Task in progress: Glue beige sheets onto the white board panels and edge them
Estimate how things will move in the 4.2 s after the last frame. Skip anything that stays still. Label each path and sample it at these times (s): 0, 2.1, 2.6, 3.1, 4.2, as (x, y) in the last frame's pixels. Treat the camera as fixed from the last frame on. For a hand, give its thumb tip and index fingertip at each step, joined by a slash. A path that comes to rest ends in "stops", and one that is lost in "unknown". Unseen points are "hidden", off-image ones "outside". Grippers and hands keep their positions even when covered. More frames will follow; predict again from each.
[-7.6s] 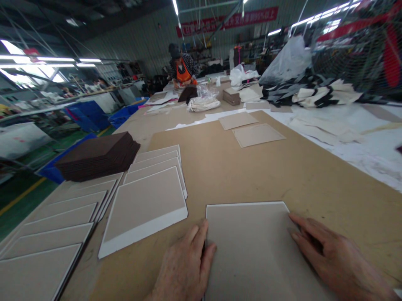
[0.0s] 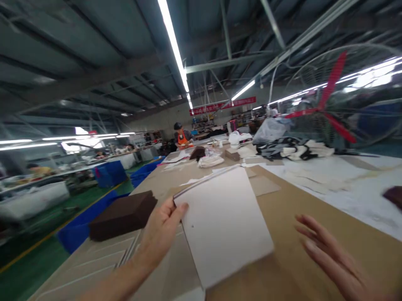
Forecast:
white board panel: (225, 224) hidden outside outside outside
beige sheet: hidden hidden hidden (327, 294) outside

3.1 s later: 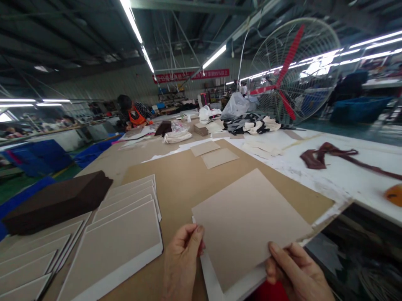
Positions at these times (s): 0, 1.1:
beige sheet: (248, 224) (243, 242)
left hand: (203, 225)/(202, 230) (201, 240)/(199, 230)
right hand: (274, 245)/(278, 264) (265, 219)/(264, 215)

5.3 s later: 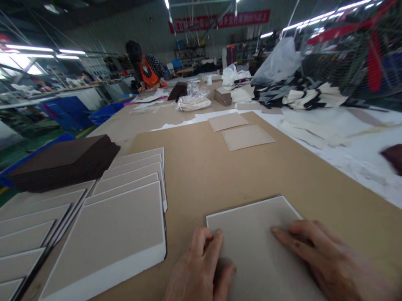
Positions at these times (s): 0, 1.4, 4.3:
white board panel: (259, 247) (278, 264) hidden
beige sheet: (259, 247) (272, 255) hidden
left hand: (219, 264)/(222, 237) (220, 257)/(220, 236) (231, 149)/(227, 141)
right hand: (296, 251)/(269, 238) (289, 215)/(281, 202) (256, 137)/(258, 134)

